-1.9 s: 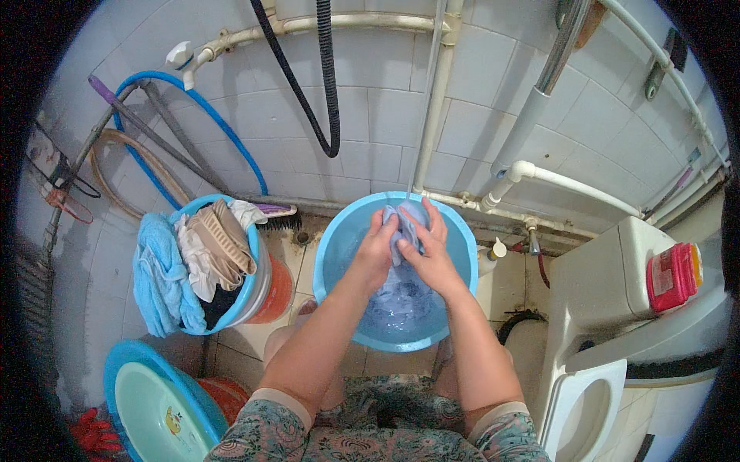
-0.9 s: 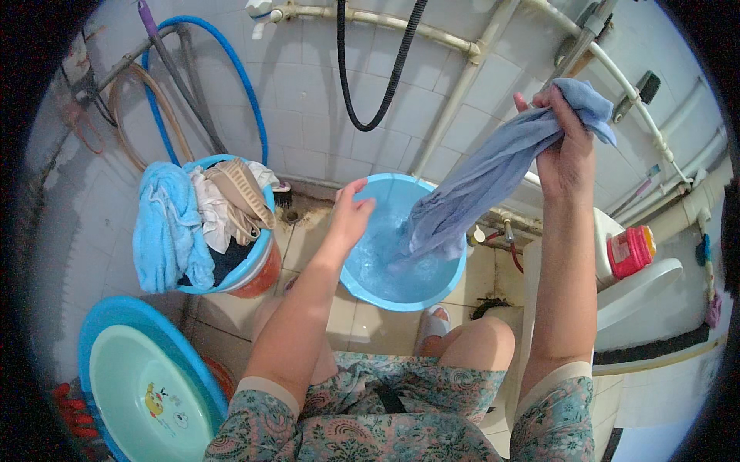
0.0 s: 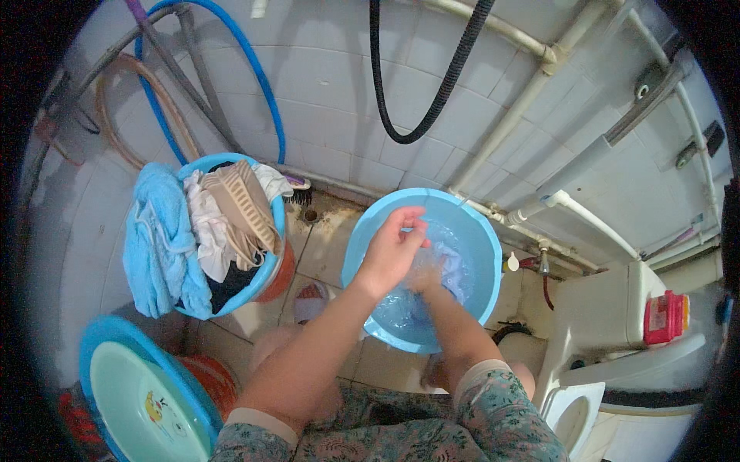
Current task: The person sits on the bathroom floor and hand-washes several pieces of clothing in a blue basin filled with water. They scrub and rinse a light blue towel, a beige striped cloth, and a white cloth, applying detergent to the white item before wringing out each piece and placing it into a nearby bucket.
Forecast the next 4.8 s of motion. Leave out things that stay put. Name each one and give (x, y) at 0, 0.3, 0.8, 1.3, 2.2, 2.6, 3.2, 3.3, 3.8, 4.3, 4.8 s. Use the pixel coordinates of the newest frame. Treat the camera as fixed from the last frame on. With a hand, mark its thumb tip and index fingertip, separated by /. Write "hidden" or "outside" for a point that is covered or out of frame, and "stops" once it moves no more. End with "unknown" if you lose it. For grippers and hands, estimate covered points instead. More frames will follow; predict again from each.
light blue buttoned shirt: (446, 271) (450, 268) (524, 221) (441, 268) (536, 234) (467, 263) (450, 260) (452, 271) (488, 267) (474, 257) (444, 270)
left hand: (422, 231)/(421, 213) (411, 227)/(408, 211) (403, 231)/(397, 208) (422, 246)/(418, 215) (396, 246)/(384, 214) (404, 238)/(392, 207) (430, 272)/(430, 237) (429, 271)/(429, 241) (406, 266)/(403, 262) (399, 263)/(397, 254) (410, 286)/(405, 273)
right hand: (405, 272)/(409, 252) (473, 224)/(480, 213) (589, 117)/(585, 129) (407, 286)/(410, 259) (625, 102)/(613, 122) (494, 204)/(494, 205) (411, 277)/(418, 254) (415, 274)/(421, 257) (583, 171)/(569, 173) (524, 183)/(527, 176) (407, 281)/(417, 252)

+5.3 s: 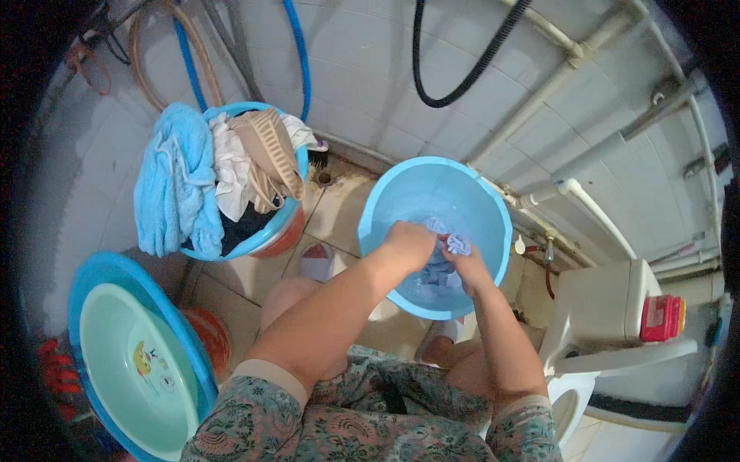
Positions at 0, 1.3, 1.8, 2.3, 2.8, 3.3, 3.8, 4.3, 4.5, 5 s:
light blue buttoned shirt: (441, 256) (447, 230) (452, 204) (482, 242) (480, 235) (465, 241) (438, 258) (432, 258) (459, 230) (447, 243)
left hand: (423, 255)/(425, 240) (439, 217)/(431, 209) (462, 167)/(494, 188) (447, 218)/(443, 226) (465, 262)/(464, 202) (456, 241)/(476, 209) (438, 203)/(435, 170) (421, 232)/(419, 204) (418, 221)/(413, 201) (414, 217)/(405, 203)
right hand: (439, 252)/(442, 236) (475, 224)/(485, 203) (419, 258)/(444, 219) (519, 226)/(514, 215) (496, 224)/(502, 208) (452, 262)/(485, 208) (434, 264)/(430, 236) (433, 248)/(439, 225) (488, 232)/(495, 202) (457, 255)/(470, 220)

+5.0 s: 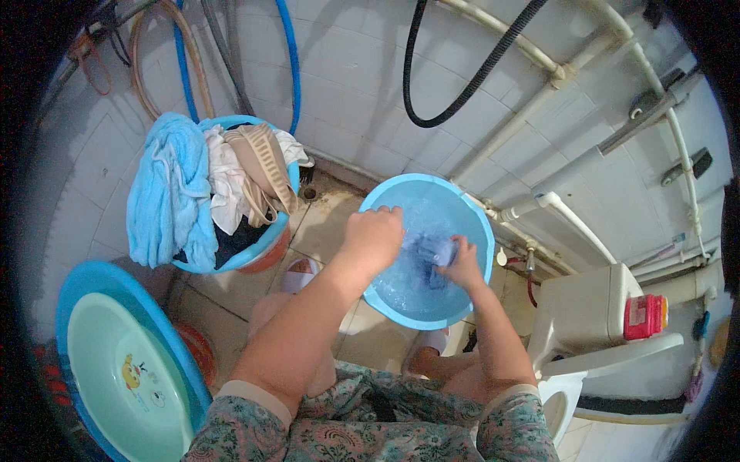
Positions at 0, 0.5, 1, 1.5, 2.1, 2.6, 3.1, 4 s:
light blue buttoned shirt: (431, 256) (428, 254) (470, 234) (416, 254) (427, 274) (448, 245) (412, 239) (482, 242)
left hand: (402, 232)/(394, 219) (405, 252)/(399, 239) (393, 248)/(385, 233) (399, 252)/(393, 241) (409, 274)/(407, 262) (404, 267)/(399, 252) (406, 273)/(404, 258) (427, 209)/(448, 224)
right hand: (441, 268)/(453, 234) (408, 265)/(414, 239) (501, 231)/(510, 206) (424, 281)/(424, 247) (434, 272)/(439, 258) (479, 245)/(493, 211) (405, 276)/(409, 251) (515, 276)/(531, 220)

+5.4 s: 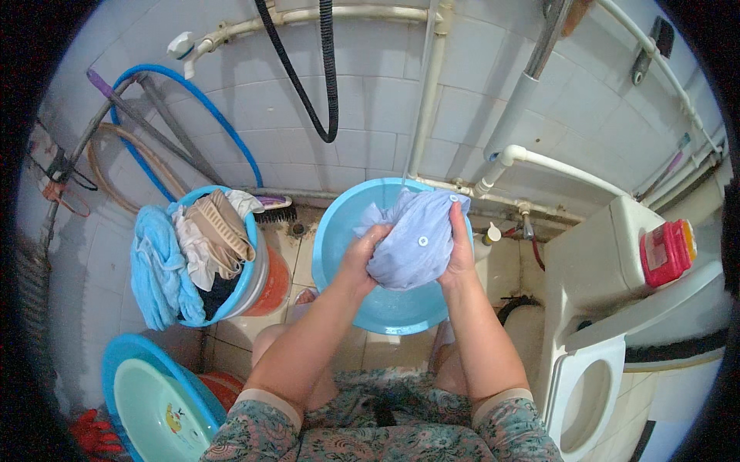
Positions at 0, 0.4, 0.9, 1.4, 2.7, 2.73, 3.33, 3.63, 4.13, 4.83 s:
light blue buttoned shirt: (414, 240) (408, 252) (395, 249) (391, 239) (395, 269) (397, 272) (413, 259) (419, 250) (403, 277) (412, 278)
left hand: (385, 229)/(395, 225) (407, 261)/(403, 236) (366, 219)/(386, 219) (342, 201)/(363, 186) (384, 245)/(406, 254) (388, 248)/(409, 257) (426, 283)/(408, 238) (419, 282)/(399, 227) (395, 264)/(416, 271) (431, 295)/(426, 258)
right hand: (454, 204)/(428, 200) (419, 224)/(405, 226) (442, 220)/(427, 200) (442, 226)/(419, 224) (463, 210)/(430, 195) (463, 209)/(427, 196) (415, 217)/(420, 214) (422, 214)/(428, 217) (473, 215)/(422, 197) (412, 229)/(414, 226)

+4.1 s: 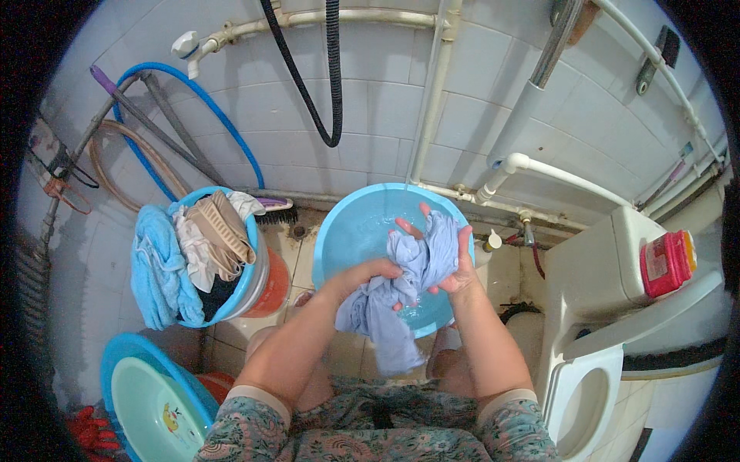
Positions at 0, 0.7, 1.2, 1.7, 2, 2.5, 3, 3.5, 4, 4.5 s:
light blue buttoned shirt: (401, 283) (410, 284) (369, 234) (368, 227) (363, 228) (391, 235) (280, 217) (125, 415) (172, 416) (172, 416)
left hand: (394, 271)/(415, 278) (429, 302)/(425, 264) (385, 236)/(365, 210) (377, 220)/(370, 207) (373, 224)/(373, 212) (414, 265)/(384, 229) (319, 240)/(262, 209) (131, 412)/(113, 399) (196, 330)/(177, 307) (201, 213)/(198, 198)
right hand: (473, 222)/(422, 203) (411, 236)/(414, 233) (419, 224)/(405, 218) (435, 227)/(400, 221) (422, 230)/(398, 222) (406, 250)/(392, 246) (402, 235)/(382, 240) (347, 258)/(338, 261) (355, 255)/(350, 255) (372, 250)/(364, 248)

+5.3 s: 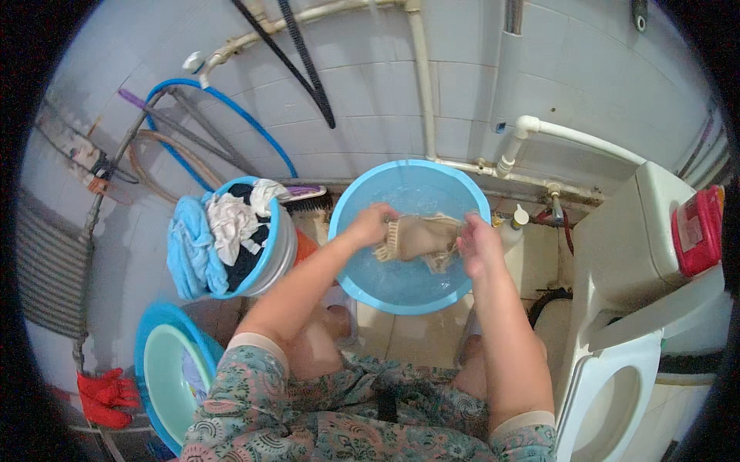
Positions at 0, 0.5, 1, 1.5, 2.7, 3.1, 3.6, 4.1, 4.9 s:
beige bra with striped band: (421, 239) (423, 250) (404, 217) (412, 223) (390, 221) (410, 243) (405, 233) (392, 223) (396, 233)
left hand: (391, 226)/(398, 213) (419, 253)/(421, 240) (388, 199)/(379, 185) (419, 251)/(422, 228) (357, 179)/(377, 175) (395, 215)/(378, 199) (387, 221)/(388, 210) (375, 195)/(372, 177) (379, 188)/(395, 189)
right hand: (470, 212)/(469, 214) (475, 206)/(469, 199) (469, 204)/(462, 198) (468, 203)/(461, 198) (421, 218)/(413, 214) (423, 225)/(430, 206) (434, 237)/(433, 211) (456, 221)/(458, 215) (440, 255)/(447, 208)

